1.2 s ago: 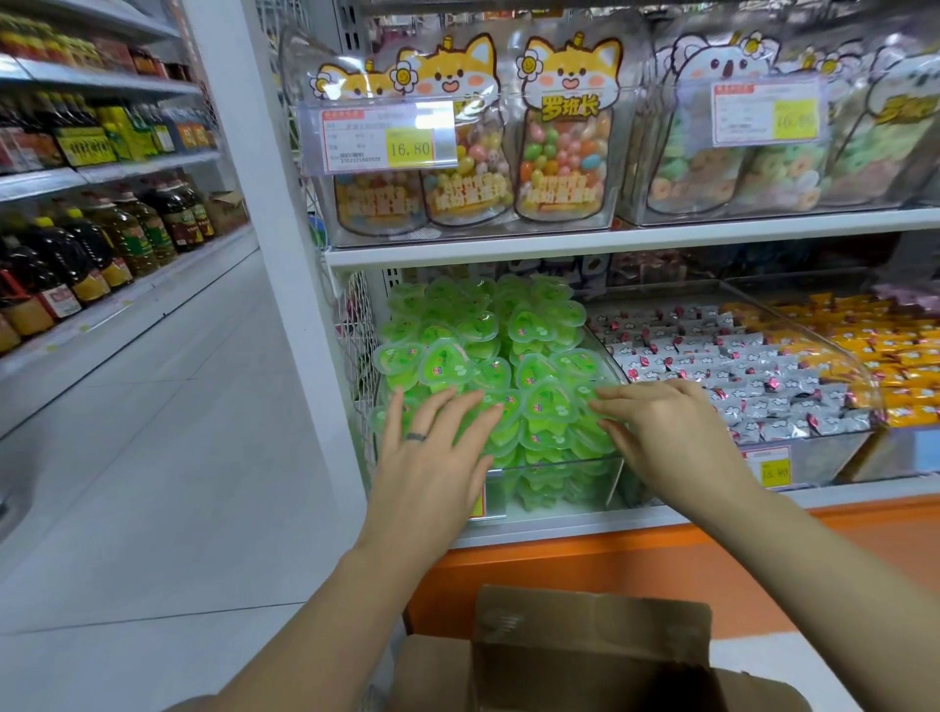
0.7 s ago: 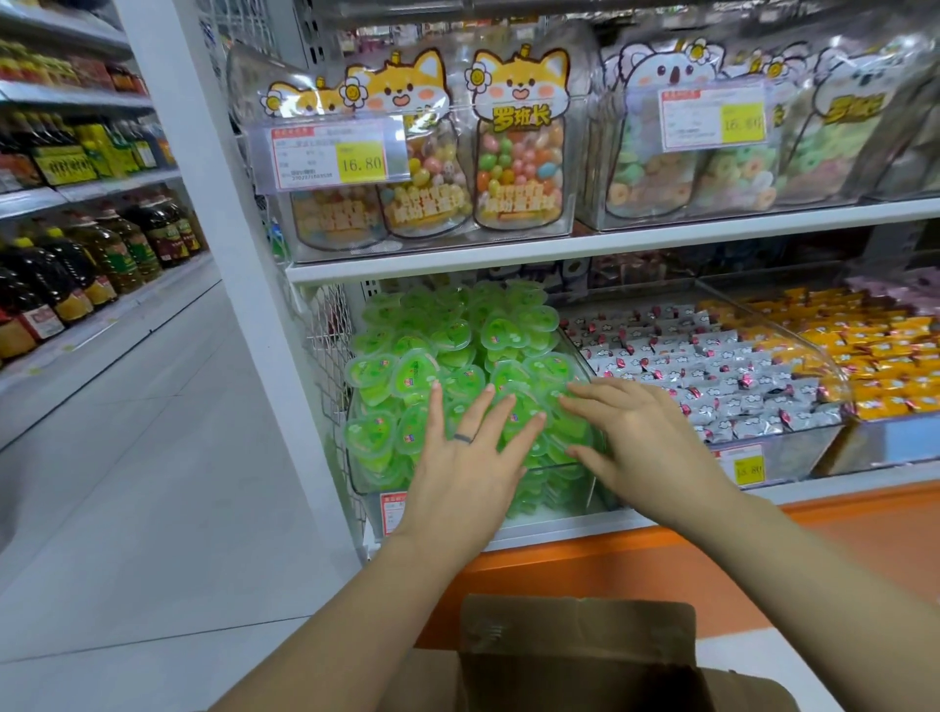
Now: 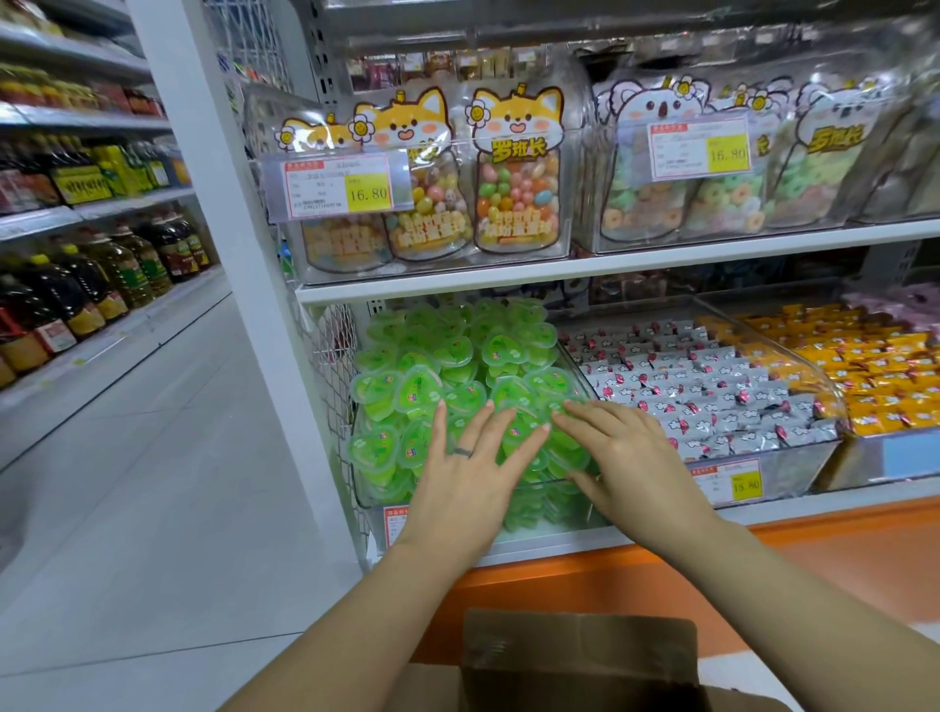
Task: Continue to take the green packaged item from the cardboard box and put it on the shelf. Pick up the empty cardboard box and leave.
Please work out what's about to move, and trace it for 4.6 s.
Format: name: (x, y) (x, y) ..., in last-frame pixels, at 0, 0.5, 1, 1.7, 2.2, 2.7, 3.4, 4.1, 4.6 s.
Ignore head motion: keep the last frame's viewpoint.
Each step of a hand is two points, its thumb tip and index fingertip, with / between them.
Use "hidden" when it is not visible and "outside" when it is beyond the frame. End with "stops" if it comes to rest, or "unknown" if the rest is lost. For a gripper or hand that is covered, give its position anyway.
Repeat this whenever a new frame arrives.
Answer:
open brown cardboard box: (580, 678) (580, 678) (580, 678) outside outside outside outside outside hidden
left hand: (494, 494)/(530, 424) (432, 508)/(425, 436) (447, 487)/(446, 431) (468, 681)/(453, 628) outside outside outside outside unknown
right hand: (573, 488)/(559, 418) (499, 528)/(488, 445) (506, 486)/(492, 436) (683, 707)/(693, 651) outside outside (190, 626)/(178, 599) outside outside

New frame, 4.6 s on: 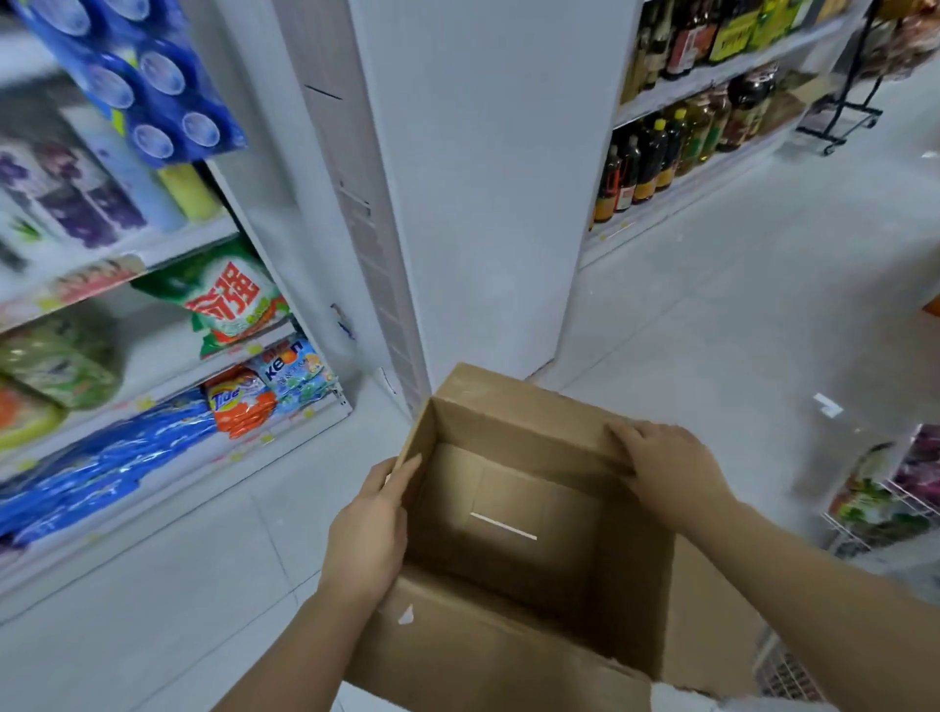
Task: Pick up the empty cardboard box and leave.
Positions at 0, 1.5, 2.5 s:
open brown cardboard box: (532, 536) (373, 463) (384, 450)
left hand: (388, 508)/(419, 451) (340, 466)/(327, 441) (347, 438)/(336, 406)
right hand: (627, 465)/(611, 416) (417, 454)/(415, 457) (423, 450)/(437, 445)

